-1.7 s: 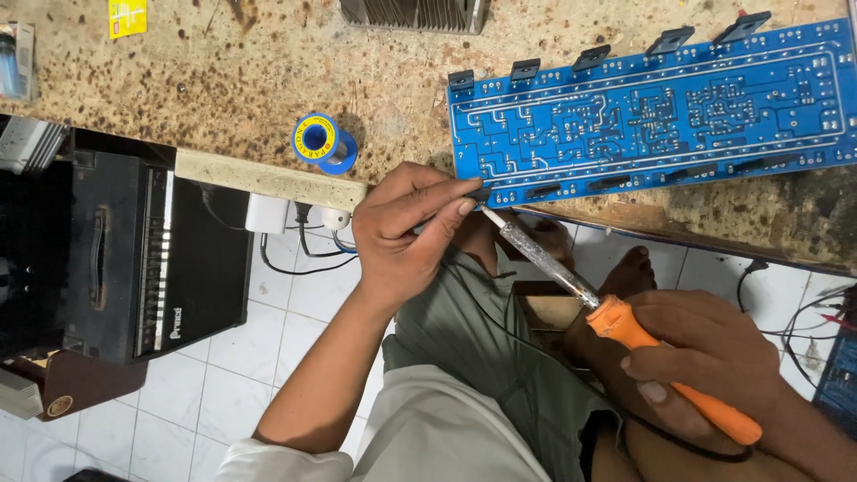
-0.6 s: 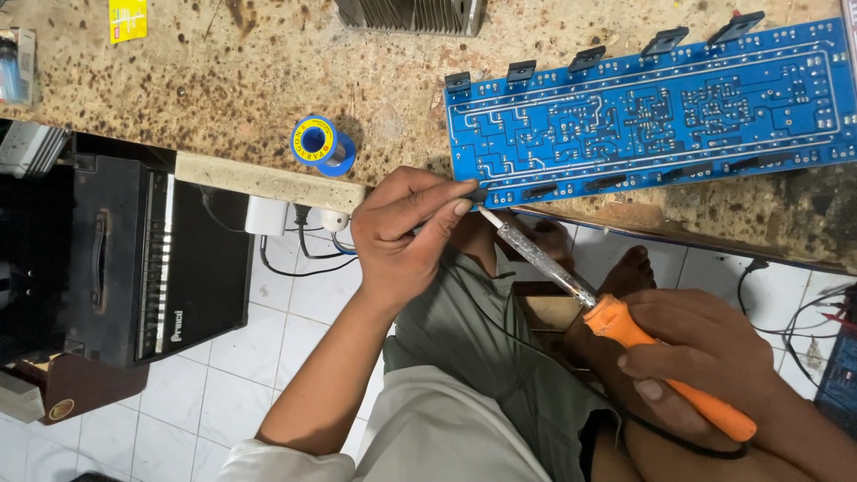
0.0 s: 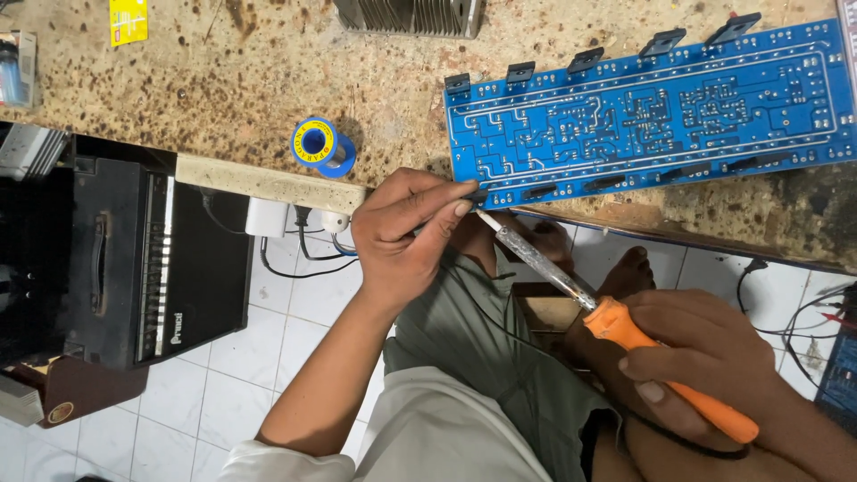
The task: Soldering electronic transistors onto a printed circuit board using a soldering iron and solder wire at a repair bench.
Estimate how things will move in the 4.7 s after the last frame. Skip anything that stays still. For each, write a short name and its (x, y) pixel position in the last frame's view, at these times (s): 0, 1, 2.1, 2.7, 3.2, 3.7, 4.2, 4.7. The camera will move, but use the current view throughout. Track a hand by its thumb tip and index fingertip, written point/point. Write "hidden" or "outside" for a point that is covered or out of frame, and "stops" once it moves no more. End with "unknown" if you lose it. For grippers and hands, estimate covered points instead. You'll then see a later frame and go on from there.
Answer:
orange-handled soldering iron: (609, 320) (608, 320) (675, 322) stops
left hand: (465, 201)/(466, 184) (464, 202)/(465, 184) (539, 203)/(547, 171) (545, 197)/(551, 184) stops
right hand: (649, 367)/(631, 369) (652, 370)/(629, 366) (717, 380)/(694, 373) (713, 373)/(689, 368) stops

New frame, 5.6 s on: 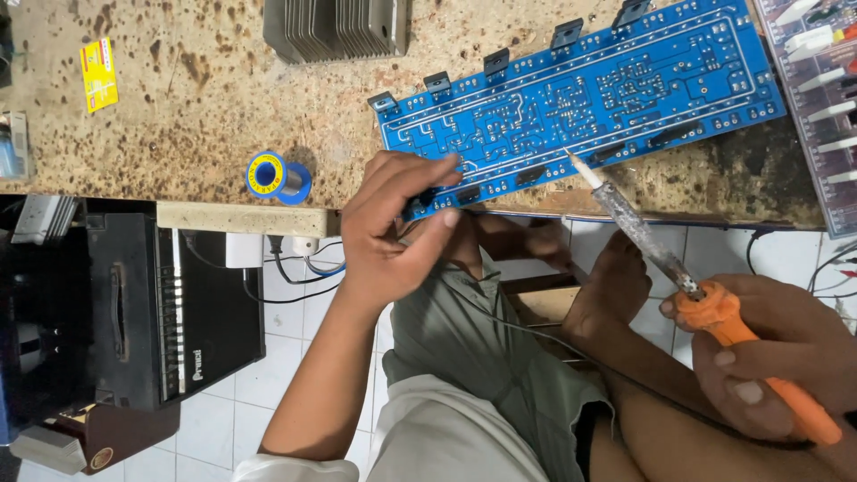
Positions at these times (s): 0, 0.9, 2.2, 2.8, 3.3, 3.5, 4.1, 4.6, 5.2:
orange-handled soldering iron: (702, 303) (703, 308) (666, 302) (667, 301) (668, 300) (675, 301) (672, 299) (678, 303) (776, 314)
left hand: (453, 206)/(453, 162) (463, 199)/(473, 189) (542, 180)/(544, 167) stops
right hand: (719, 360)/(663, 314) (717, 366)/(675, 324) (714, 352)/(690, 351) (717, 354)/(692, 349) (720, 356)/(694, 349) (727, 353)/(699, 351) (721, 354)/(695, 345) (731, 359)/(701, 351) (809, 374)/(814, 391)

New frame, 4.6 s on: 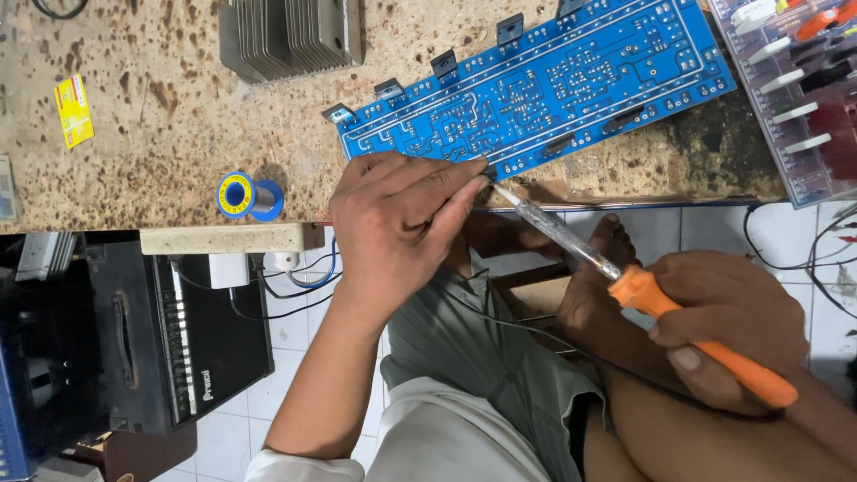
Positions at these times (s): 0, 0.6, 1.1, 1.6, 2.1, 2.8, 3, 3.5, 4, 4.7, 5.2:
orange-handled soldering iron: (635, 288) (736, 290) (720, 283) (712, 273) (712, 272) (713, 272) (722, 280) (786, 270) (791, 282) (767, 288) (762, 286)
left hand: (480, 179)/(484, 165) (479, 180)/(487, 165) (569, 157)/(576, 116) (575, 147)/(578, 134) (569, 147)/(572, 137) (575, 148)/(574, 139) (574, 147)/(574, 138) (576, 147)/(582, 137) (613, 127)/(610, 90) (575, 154)/(578, 124) (576, 150)/(589, 127)
right hand: (686, 340)/(662, 334) (770, 348)/(778, 365) (777, 336)/(742, 339) (764, 326)/(730, 320) (768, 324)/(729, 319) (768, 323)/(728, 319) (770, 322)/(750, 333) (833, 337)/(795, 327) outside/(804, 337) (837, 337)/(783, 337) (824, 328)/(785, 345)

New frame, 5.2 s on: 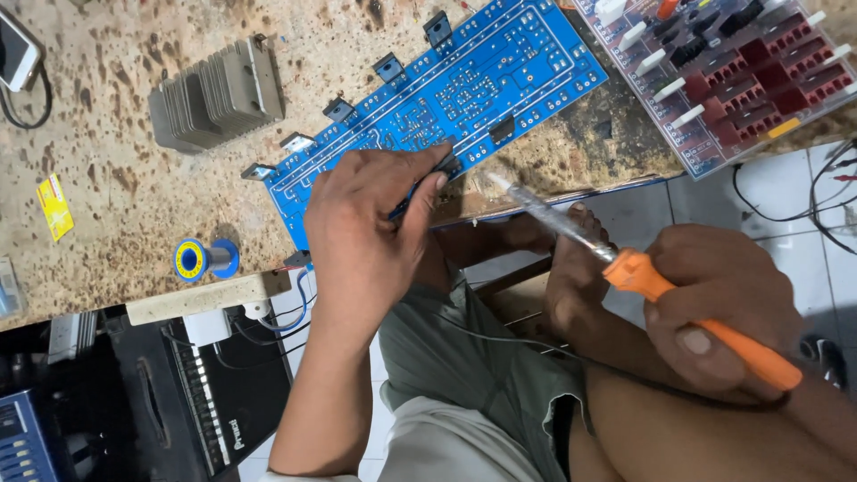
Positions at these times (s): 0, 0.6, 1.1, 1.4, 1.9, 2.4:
orange-handled soldering iron: (632, 272) (649, 255) (647, 251) (646, 251) (645, 252) (701, 254)
left hand: (439, 175)/(447, 151) (498, 145)/(498, 115) stops
right hand: (678, 306)/(669, 324) (700, 299)/(673, 299) (699, 299)/(674, 295) (700, 304)/(670, 294) (698, 306)/(671, 300) (766, 320)/(722, 309)

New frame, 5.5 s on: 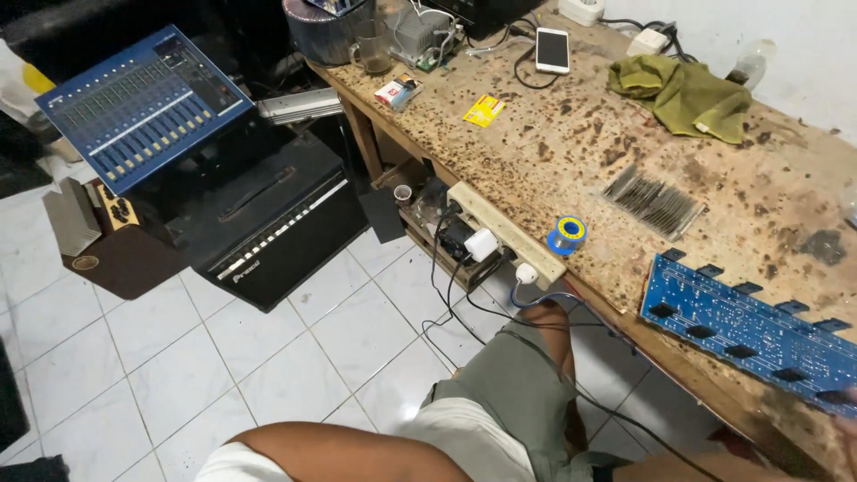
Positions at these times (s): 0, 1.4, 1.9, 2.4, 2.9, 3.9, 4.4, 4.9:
orange-handled soldering iron: hidden hidden hidden hidden (799, 337) outside outside outside
long blue circuit board with transistors: (763, 335) (763, 335) (763, 335) (763, 335) (763, 335) (707, 224) (736, 238) (804, 284)

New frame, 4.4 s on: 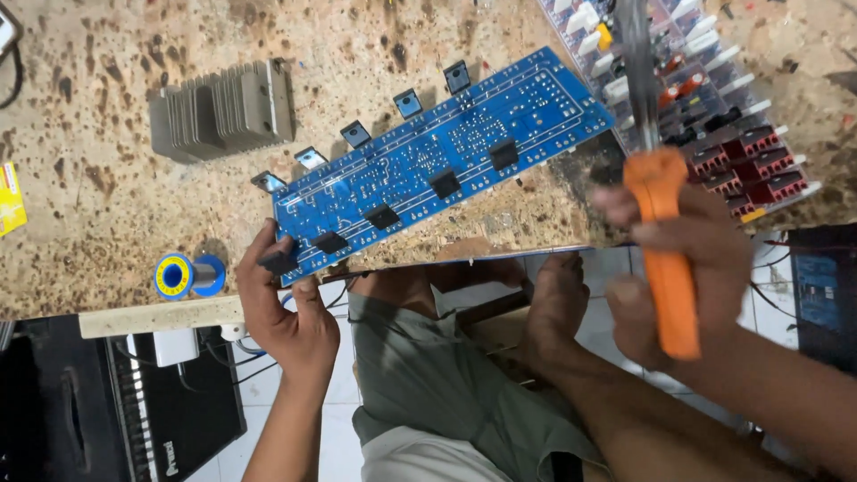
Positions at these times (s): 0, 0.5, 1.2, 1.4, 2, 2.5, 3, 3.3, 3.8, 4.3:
orange-handled soldering iron: (653, 174) (701, 382) (703, 407) (710, 404) (710, 403) (740, 440) (819, 442) (818, 431) (554, 315) (334, 90)
long blue circuit board with transistors: (439, 166) (567, 177) stops
left hand: (298, 284)/(285, 245) (369, 264)/(322, 202) (655, 231)/(668, 201) (660, 227)/(663, 211) (655, 226)/(662, 214) (652, 223)/(659, 211) (653, 232)/(662, 208) (661, 255)/(676, 222) (516, 401)/(528, 380) (328, 155)/(327, 129)
right hand: (622, 282)/(639, 232) (730, 453)/(700, 438) outside/(687, 466) outside/(705, 458) (733, 480)/(705, 454) outside/(710, 437) outside outside (495, 400)/(507, 358) (476, 418)/(473, 374)

